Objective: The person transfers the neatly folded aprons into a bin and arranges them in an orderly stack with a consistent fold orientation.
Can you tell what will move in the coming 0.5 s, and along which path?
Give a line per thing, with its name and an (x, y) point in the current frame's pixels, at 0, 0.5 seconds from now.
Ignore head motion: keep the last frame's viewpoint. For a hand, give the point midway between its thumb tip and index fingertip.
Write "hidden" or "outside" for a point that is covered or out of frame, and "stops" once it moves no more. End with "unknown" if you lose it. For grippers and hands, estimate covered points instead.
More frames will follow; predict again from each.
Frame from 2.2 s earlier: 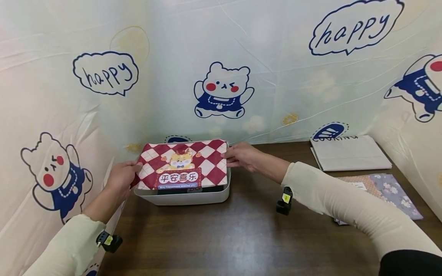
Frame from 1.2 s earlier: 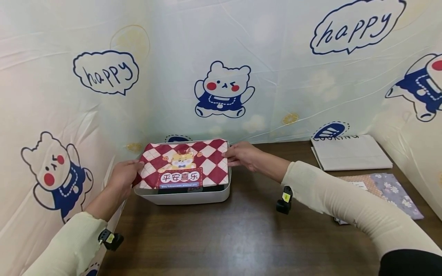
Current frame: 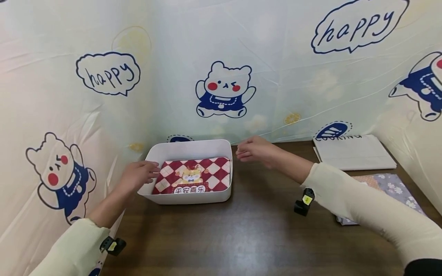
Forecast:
left hand: (150, 164) (190, 168)
right hand: (231, 149) (255, 156)

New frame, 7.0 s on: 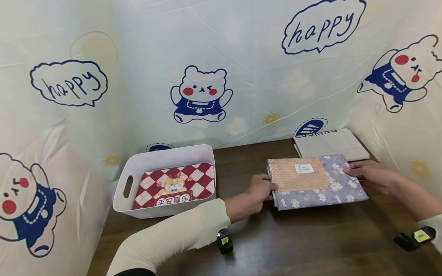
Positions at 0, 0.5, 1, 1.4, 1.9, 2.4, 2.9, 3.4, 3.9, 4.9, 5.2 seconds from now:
purple floral apron with orange pocket: (316, 182) (306, 178) (299, 178) (297, 177) (290, 175) (284, 174) (276, 172) (268, 171) (262, 171) (249, 170) (245, 170)
left hand: (271, 183) (259, 179) (253, 180) (250, 178) (242, 175) (236, 175) (228, 172) (219, 170) (213, 171) (202, 170) (199, 170)
right hand: (336, 172) (326, 169) (321, 169) (318, 167) (312, 165) (307, 163) (300, 162) (293, 161) (286, 161) (275, 160) (271, 160)

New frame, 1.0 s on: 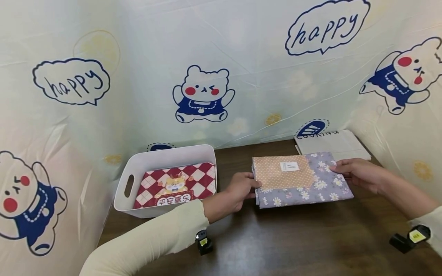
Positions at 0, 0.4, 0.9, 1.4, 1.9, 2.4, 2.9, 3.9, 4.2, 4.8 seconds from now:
purple floral apron with orange pocket: (301, 179) (299, 178) (292, 176) (285, 175) (278, 173) (270, 172) (263, 171) (250, 171) (247, 171) (241, 170)
left hand: (255, 181) (252, 178) (243, 176) (237, 175) (230, 172) (221, 170) (215, 171) (204, 170) (200, 170) (194, 169)
right hand: (323, 170) (320, 168) (314, 166) (309, 164) (302, 163) (294, 162) (288, 161) (277, 161) (273, 161) (267, 161)

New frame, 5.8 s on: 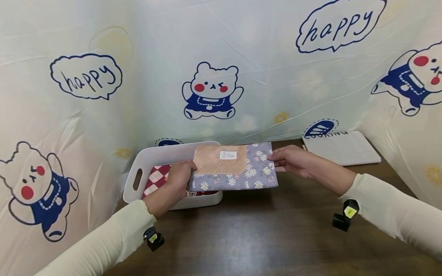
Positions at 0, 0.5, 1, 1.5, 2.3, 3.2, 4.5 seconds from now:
purple floral apron with orange pocket: (233, 166) (226, 165) (217, 166) (212, 167) (197, 168) (180, 170) (183, 180)
left hand: (189, 166) (180, 162) (173, 165) (168, 166) (152, 167) (134, 169) (143, 174)
right hand: (260, 158) (253, 157) (245, 157) (241, 157) (225, 158) (207, 160) (211, 160)

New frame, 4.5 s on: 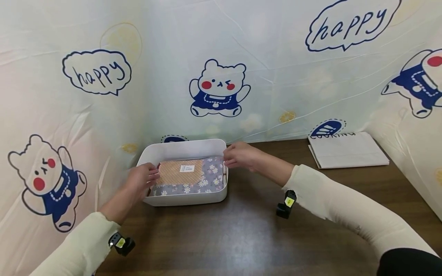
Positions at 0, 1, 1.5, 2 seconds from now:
left hand: (150, 169) (237, 167) (274, 165) (310, 156)
right hand: (216, 157) (291, 150) unknown

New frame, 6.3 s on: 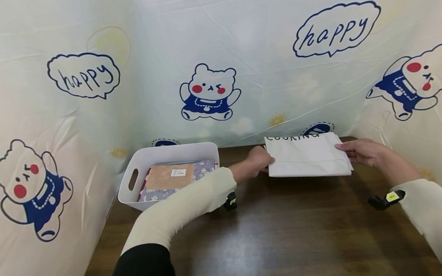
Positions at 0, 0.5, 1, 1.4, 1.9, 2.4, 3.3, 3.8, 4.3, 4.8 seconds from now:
white apron with COOKING lettering: (308, 155) (303, 154) (301, 155) (296, 157) (287, 160) (278, 163) (260, 162) (248, 162) (236, 160) (225, 160)
left hand: (267, 159) (261, 158) (258, 160) (254, 161) (245, 164) (236, 167) (215, 167) (203, 166) (191, 163) (180, 161)
right hand: (329, 146) (325, 145) (323, 145) (320, 147) (312, 152) (305, 154) (288, 154) (278, 153) (267, 151) (258, 152)

